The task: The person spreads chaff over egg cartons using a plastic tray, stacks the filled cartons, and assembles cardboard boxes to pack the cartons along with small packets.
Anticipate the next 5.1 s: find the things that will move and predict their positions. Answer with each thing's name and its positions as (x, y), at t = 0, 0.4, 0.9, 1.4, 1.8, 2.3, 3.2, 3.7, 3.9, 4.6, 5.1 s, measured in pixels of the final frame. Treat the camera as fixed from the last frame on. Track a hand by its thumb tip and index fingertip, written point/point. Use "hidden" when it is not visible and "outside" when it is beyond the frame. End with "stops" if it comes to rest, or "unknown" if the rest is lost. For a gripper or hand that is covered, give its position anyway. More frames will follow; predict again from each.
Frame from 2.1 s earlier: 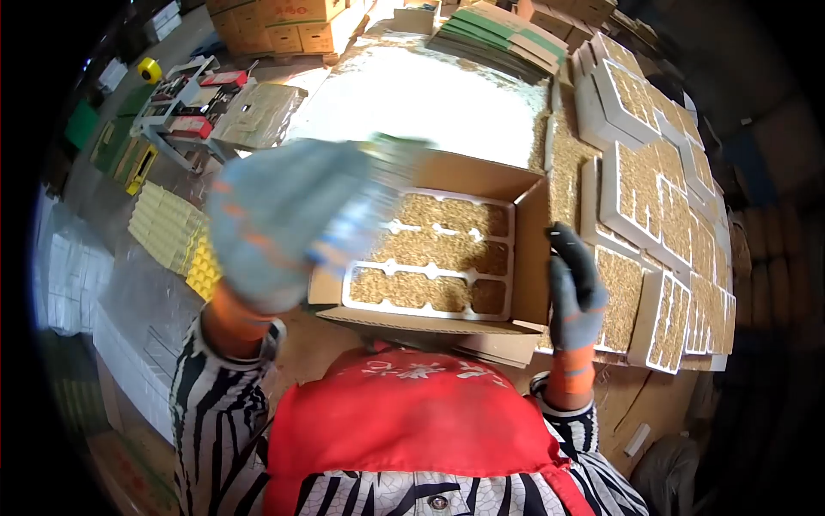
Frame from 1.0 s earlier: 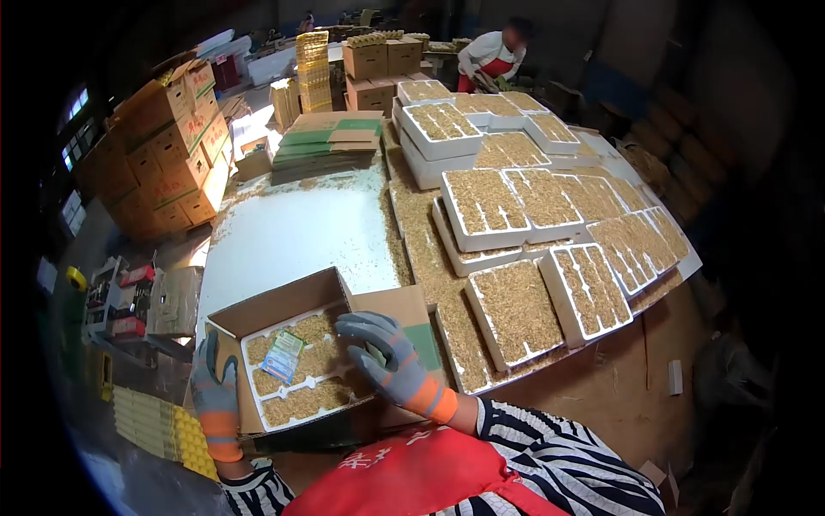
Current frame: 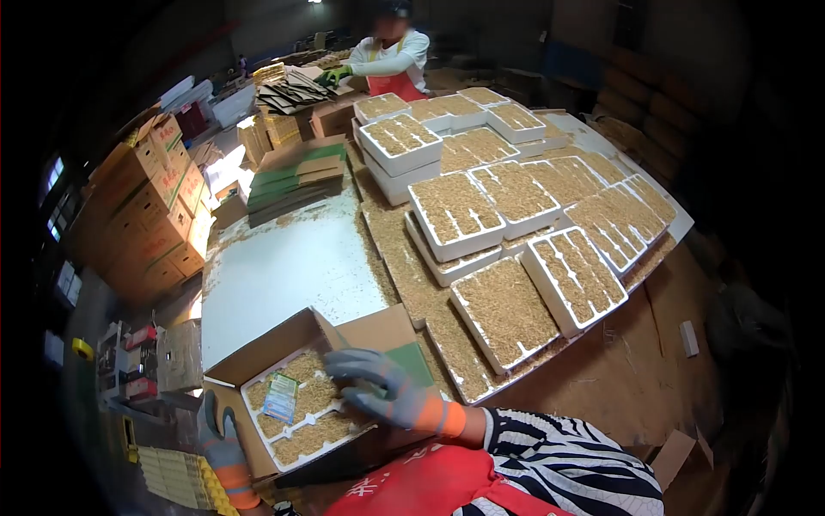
green and brown cardboard box: (294, 397) (297, 415) (310, 423) (332, 437) (320, 431) (320, 431) (303, 434) (241, 337) (244, 360) (229, 351) (229, 351)
white foam tray of chaff: (302, 408) (302, 408) (302, 408) (331, 438) (319, 437) (319, 437) hidden hidden hidden hidden hidden
cardboard divider sheet: hidden hidden (324, 248) (339, 267) (414, 257) (279, 330) (310, 439) hidden hidden hidden hidden
green and brown cardboard box: (387, 342) (387, 342) (387, 342) (387, 342) (387, 342) (387, 342) (387, 342) (387, 342) (387, 342) (323, 399) (251, 424)
left hand: (225, 414)/(209, 394) (238, 430)/(218, 408) (242, 428)/(226, 401) (246, 457)/(228, 438) (235, 459)/(231, 456) (238, 425)/(225, 419) (280, 448)/(260, 422) (287, 421)/(251, 410) (287, 422)/(250, 409) (235, 408)/(219, 393) (197, 439)/(205, 420)
right hand: (357, 389)/(339, 364) (392, 289)/(391, 269) (342, 264)/(349, 229) (366, 286)/(360, 274) (440, 257)/(438, 252) (303, 392)/(300, 377) (347, 409)/(354, 380) (264, 326)/(272, 317) (269, 353)/(274, 346) (392, 357)/(405, 338) (276, 398)/(259, 342)

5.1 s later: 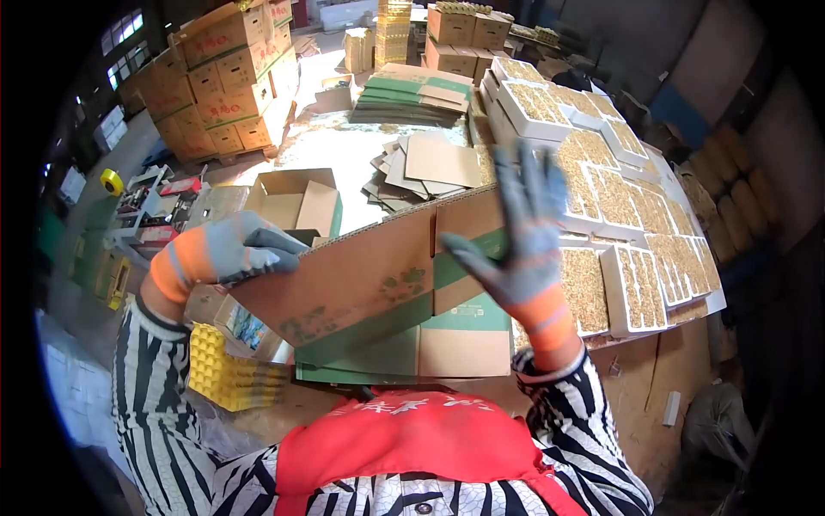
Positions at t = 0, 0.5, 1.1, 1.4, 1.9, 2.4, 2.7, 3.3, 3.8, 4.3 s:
green and brown cardboard box: (380, 271) (294, 373) (313, 315) (269, 309) (360, 326) (377, 280) (418, 273) (447, 258) (330, 298) (400, 298)
white foam tray of chaff: (637, 289) (637, 289) (637, 289) (637, 289) (637, 289) (637, 289) (649, 266) (642, 267) (447, 269) (400, 314)
left hand: (285, 271)/(302, 252) (266, 305)/(274, 276) (277, 252)/(310, 275) (295, 285)/(235, 235) (311, 331)/(277, 275) (302, 257)/(310, 240) (319, 233)/(323, 218) (343, 238)/(339, 215) (325, 248)/(332, 235) (290, 276)/(291, 262)
right hand: (461, 241)/(507, 169) (478, 368)/(508, 354) (410, 341)/(402, 302) (394, 324)/(391, 255) (518, 291)/(511, 282) (460, 381)/(449, 352) (628, 305)/(648, 310) (656, 303)/(658, 292) (541, 295)/(544, 240) (471, 326)/(471, 281)

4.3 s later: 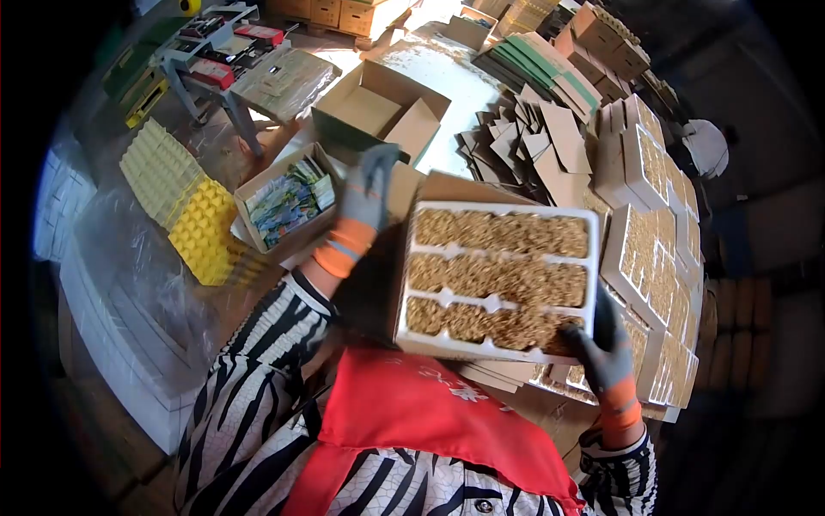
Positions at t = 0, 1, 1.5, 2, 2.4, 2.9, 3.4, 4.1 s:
green and brown cardboard box: (380, 114) (380, 114) (380, 114) (380, 114) (380, 114) (380, 114) (367, 121) (403, 120)
green and brown cardboard box: (432, 219) (432, 219) (432, 219) (482, 266) (469, 265) (517, 287) (495, 105) (415, 98)
white foam tray of chaff: (498, 280) (535, 283) (535, 283) hidden hidden hidden hidden hidden
cardboard divider sheet: hidden (556, 163) (621, 165) (463, 262) (415, 69) stops
left hand: (376, 169)/(385, 154) (298, 176)/(294, 184) (465, 268)/(503, 233) (433, 249)/(411, 190) (360, 256)/(367, 241) (464, 276)/(447, 223) (304, 100)/(320, 105) (331, 132)/(334, 115)
right hand: (572, 333)/(586, 288) (571, 199)/(574, 184) (687, 237)/(686, 222) (545, 308)/(548, 260) (565, 289)/(569, 246) (576, 297)/(575, 271) (525, 145)/(521, 141) (452, 107)/(455, 109)

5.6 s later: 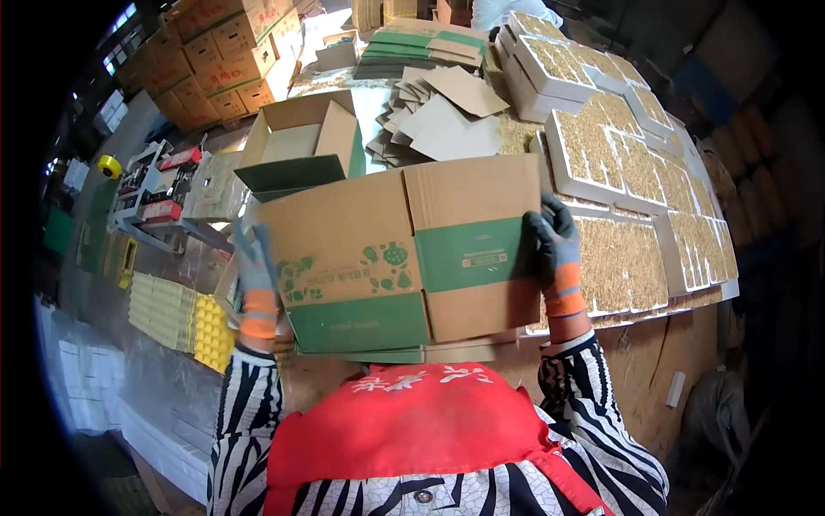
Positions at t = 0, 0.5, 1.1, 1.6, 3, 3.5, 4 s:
green and brown cardboard box: (402, 255) (382, 256) (384, 244) (382, 252) (393, 296) (402, 283) (328, 286)
white foam tray of chaff: (619, 264) (619, 264) (619, 264) (619, 264) (623, 269) (593, 225) (433, 271)
left hand: (264, 237)/(251, 218) (273, 263)/(294, 253) (258, 187)/(248, 170) (321, 240)/(323, 223) (309, 235)/(306, 225) (316, 238)/(313, 218) (321, 251)/(321, 228)
right hand: (532, 215)/(539, 195) (431, 244)/(446, 158) (496, 352)/(545, 333) (427, 242)/(427, 185) (612, 292)/(619, 295) (643, 284)/(621, 264) (494, 294)/(517, 221)

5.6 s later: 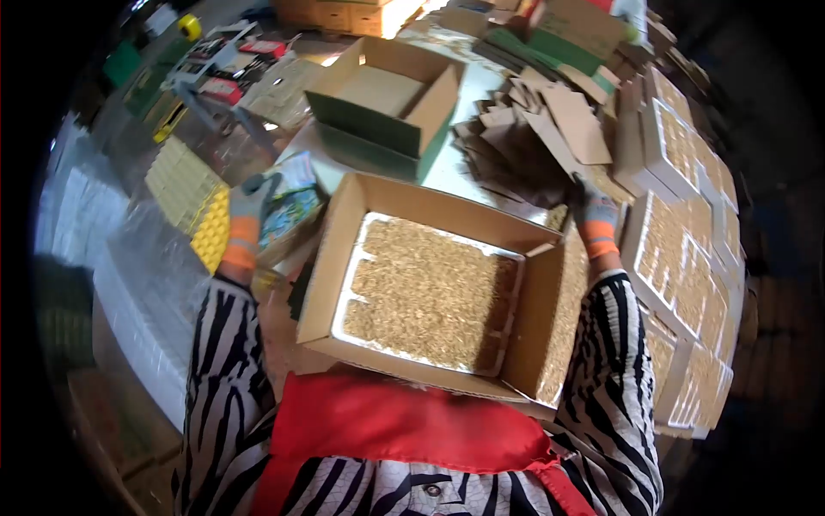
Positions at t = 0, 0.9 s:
green and brown cardboard box: (438, 290) (444, 259)
cardboard divider sheet: (557, 148) (413, 275)
left hand: (274, 180)/(272, 180) (332, 260)/(344, 228)
right hand: (578, 195)/(575, 180) (446, 332)/(463, 295)

